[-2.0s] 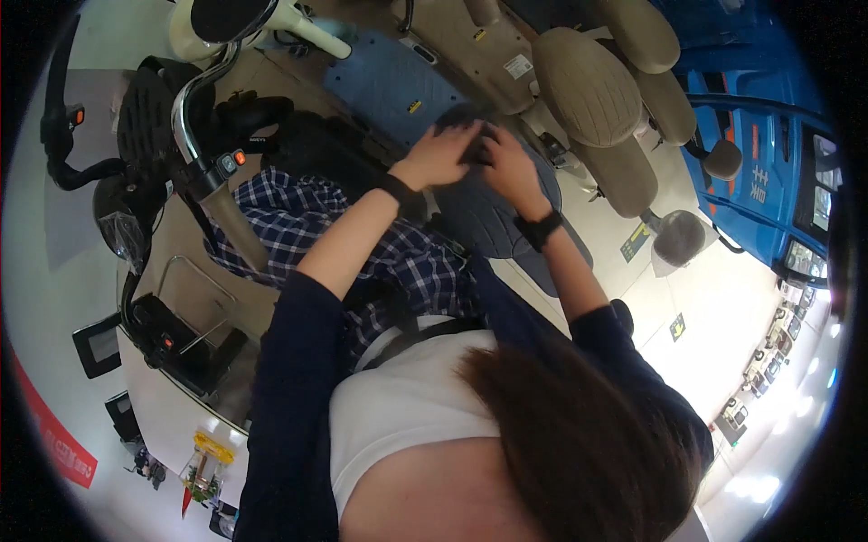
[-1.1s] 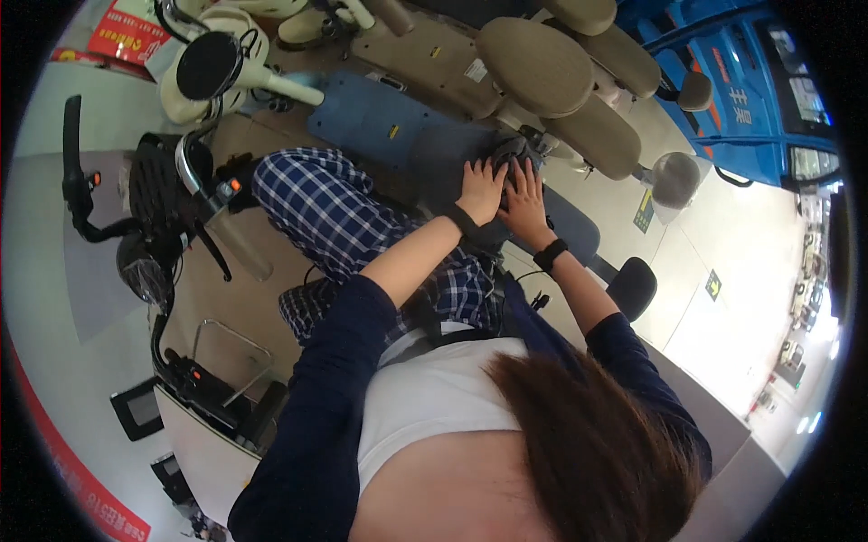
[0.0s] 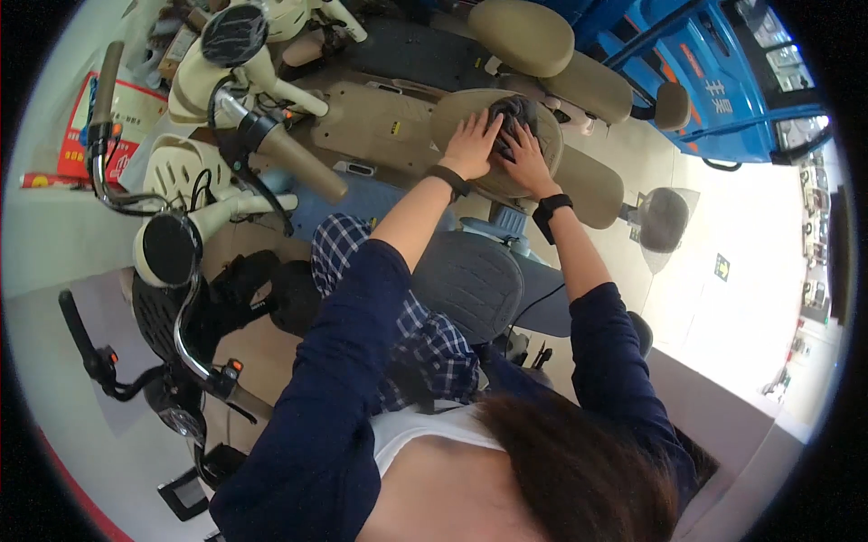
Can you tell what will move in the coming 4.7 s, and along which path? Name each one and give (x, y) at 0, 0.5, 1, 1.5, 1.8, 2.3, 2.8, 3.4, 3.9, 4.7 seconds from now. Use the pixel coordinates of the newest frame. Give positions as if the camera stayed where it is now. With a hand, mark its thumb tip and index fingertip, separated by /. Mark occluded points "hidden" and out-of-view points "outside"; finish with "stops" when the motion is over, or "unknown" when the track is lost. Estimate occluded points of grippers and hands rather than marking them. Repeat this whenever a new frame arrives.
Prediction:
dark gray cleaning cloth: (514, 122) (468, 93) (509, 152) (498, 141) (487, 186) (503, 262) (505, 274) (417, 263) (284, 345) (208, 333)
left hand: (487, 159)/(499, 116) (440, 127)/(447, 105) (486, 186)/(493, 175) (466, 173)/(477, 149) (461, 224)/(470, 205) (477, 304)/(478, 285) (492, 319)/(492, 293) (408, 277)/(405, 258) (285, 364)/(261, 365) (259, 364)/(227, 351)
right hand: (497, 160)/(503, 134) (456, 136)/(456, 113) (513, 201)/(506, 179) (483, 185)/(484, 158) (487, 235)/(480, 211) (482, 318)/(479, 288) (510, 324)/(503, 301) (436, 274)/(425, 249) (307, 323)/(296, 294) (242, 352)/(211, 332)

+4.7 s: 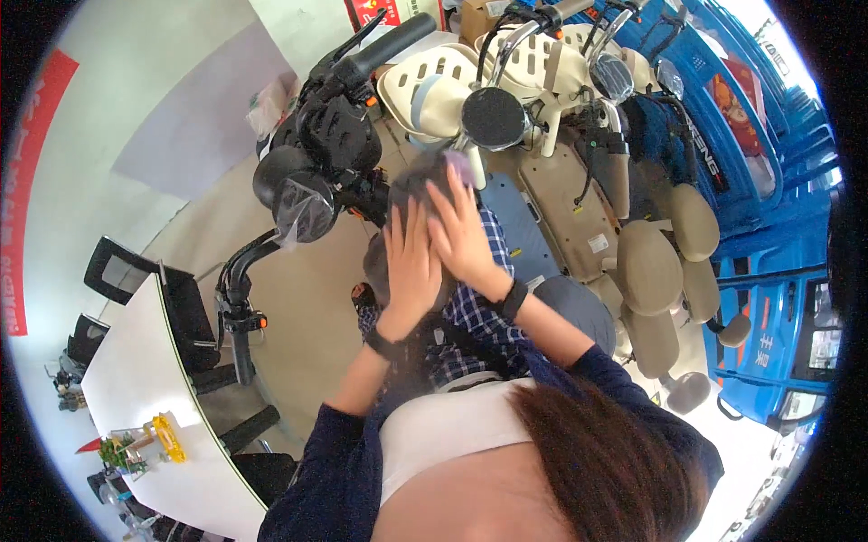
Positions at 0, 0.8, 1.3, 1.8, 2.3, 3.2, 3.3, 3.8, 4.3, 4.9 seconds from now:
dark gray cleaning cloth: (427, 183) (421, 188) (434, 157) (433, 264) (412, 259) (468, 113) (465, 109) (479, 140) (479, 109) (465, 127)
left hand: (434, 243)/(421, 209) (441, 257)/(423, 215) (435, 212)/(429, 177) (450, 326)/(453, 299) (445, 308)/(419, 275) (465, 171)/(463, 148) (465, 162)/(458, 145) (470, 202)/(475, 192) (462, 173)/(463, 125) (468, 245)/(478, 214)
right hand: (434, 223)/(435, 185) (421, 243)/(418, 213) (439, 185)/(435, 162) (461, 301)/(463, 262) (435, 253)/(436, 245) (481, 146)/(485, 110) (475, 141)/(480, 104) (499, 187)/(495, 151) (502, 64)/(501, 56) (455, 96)/(448, 78)

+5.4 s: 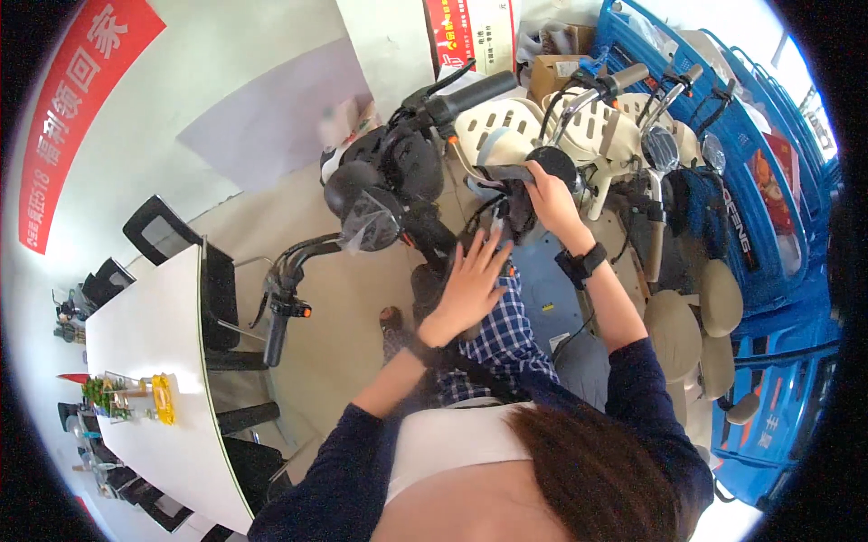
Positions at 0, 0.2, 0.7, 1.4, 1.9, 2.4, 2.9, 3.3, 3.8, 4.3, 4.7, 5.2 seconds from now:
dark gray cleaning cloth: (513, 194) (521, 228) (511, 218) (338, 357) (326, 333) (310, 281) (318, 298) (320, 300) (326, 251) (329, 290) (314, 296) (329, 301)
left hand: (502, 288)/(511, 247) (496, 283)/(473, 221) (504, 157)/(490, 142) (283, 335)/(270, 333) (329, 347)/(305, 325) (312, 319)/(301, 292) (342, 358)/(326, 326) (338, 366)/(331, 336) (328, 303)/(317, 272) (319, 360)/(324, 330) (290, 337)/(293, 317) (309, 336)/(320, 328)
right hand: (527, 185)/(523, 166) (552, 194)/(542, 178) (570, 206)/(581, 170) (423, 342)/(406, 324) (354, 339)/(340, 325) (334, 294)/(323, 272) (339, 325)/(321, 311) (335, 331)/(314, 310) (346, 273)/(343, 239) (342, 328)/(337, 315) (332, 315)/(319, 295) (391, 296)/(396, 266)

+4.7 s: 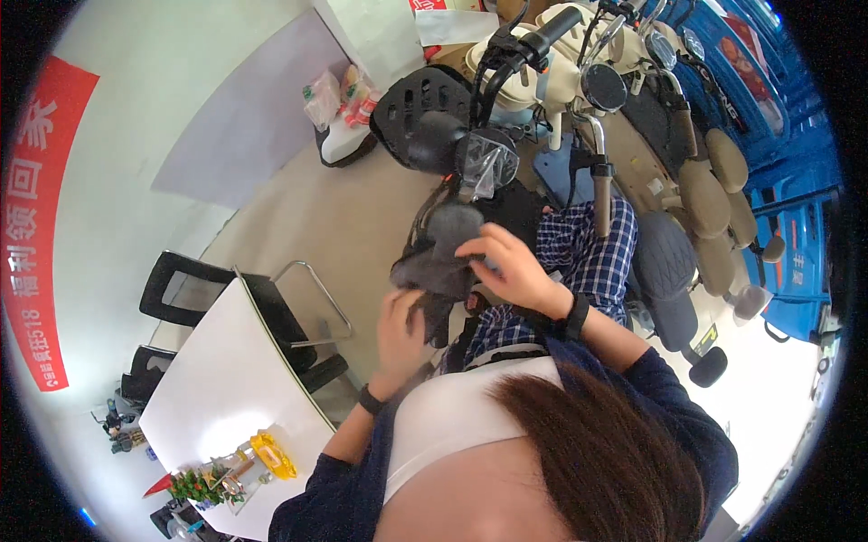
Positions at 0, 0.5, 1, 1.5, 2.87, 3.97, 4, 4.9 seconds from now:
dark gray cleaning cloth: (439, 257) (447, 258) (481, 227) (499, 154) (507, 138) (529, 169) (530, 172) (365, 428)
left hand: (417, 314)/(414, 291) (439, 302)/(450, 288) (452, 269)/(460, 257) (457, 313)/(436, 278) (486, 285)/(456, 250) (439, 323)/(441, 316) (431, 325)/(432, 319) (381, 431)/(341, 431)
right hand: (478, 266)/(463, 251) (500, 230)/(495, 200) (512, 224)/(508, 188) (506, 190)/(491, 160) (520, 162)/(506, 136) (552, 180)/(538, 153) (556, 183)/(545, 156) (363, 414)/(344, 416)

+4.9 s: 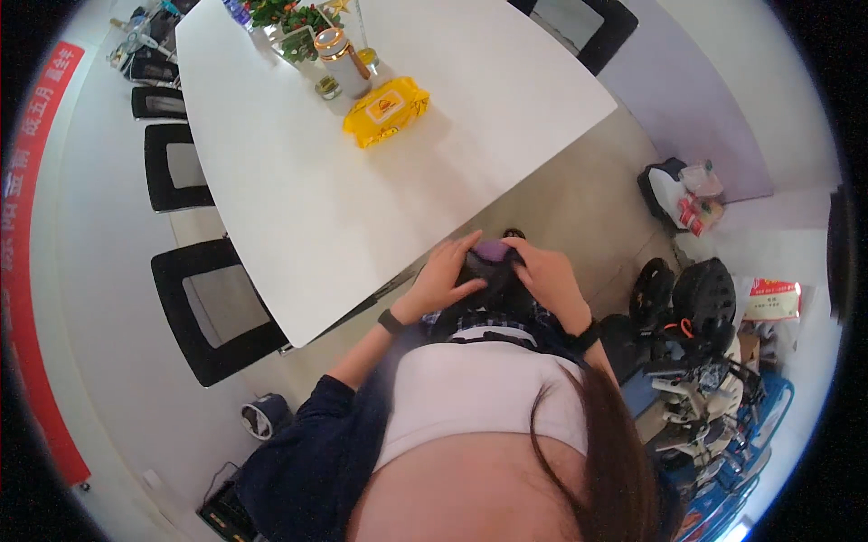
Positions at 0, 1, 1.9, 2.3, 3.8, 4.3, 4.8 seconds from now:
dark gray cleaning cloth: (491, 266) (487, 195) (528, 157) (453, 235) (539, 162) (531, 127) (468, 62)
left hand: (482, 281)/(475, 229) (493, 205)/(478, 180) (548, 160)/(544, 135) (449, 252)/(426, 235) (535, 170)/(518, 151) (527, 126)/(512, 106) (466, 61)/(452, 47)
right hand: (516, 266)/(510, 242) (510, 203)/(496, 176) (562, 163)/(560, 139) (460, 245)/(441, 220) (567, 155)/(545, 141) (547, 136)/(538, 112) (476, 66)/(470, 48)

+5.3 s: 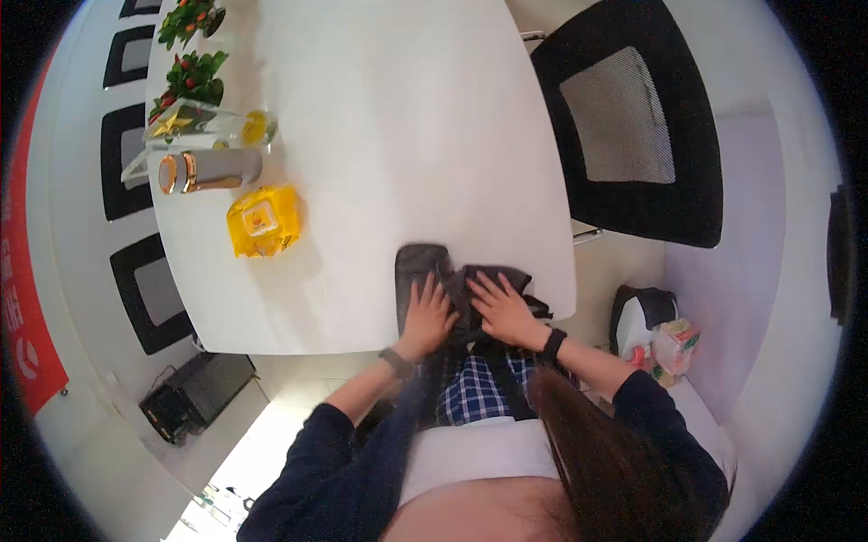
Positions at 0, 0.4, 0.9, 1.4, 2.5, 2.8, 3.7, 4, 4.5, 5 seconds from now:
dark gray cleaning cloth: (461, 294) (410, 126) (424, 268) (382, 132) (416, 280) (393, 180) (503, 187) (509, 234) (444, 281) (297, 307)
left hand: (456, 316)/(445, 293) (402, 116)/(381, 89) (426, 281)/(409, 251) (376, 121)/(348, 98) (411, 285)/(406, 250) (385, 170)/(366, 135) (506, 186)/(509, 154) (508, 235)/(511, 203) (437, 291)/(430, 264) (287, 311)/(268, 299)
right hand: (483, 323)/(474, 302) (423, 127)/(423, 98) (447, 280)/(438, 258) (414, 143)/(400, 117) (441, 309)/(434, 279) (417, 184)/(414, 155) (532, 182)/(529, 160) (534, 255)/(544, 229) (463, 301)/(478, 270) (313, 320)/(302, 296)

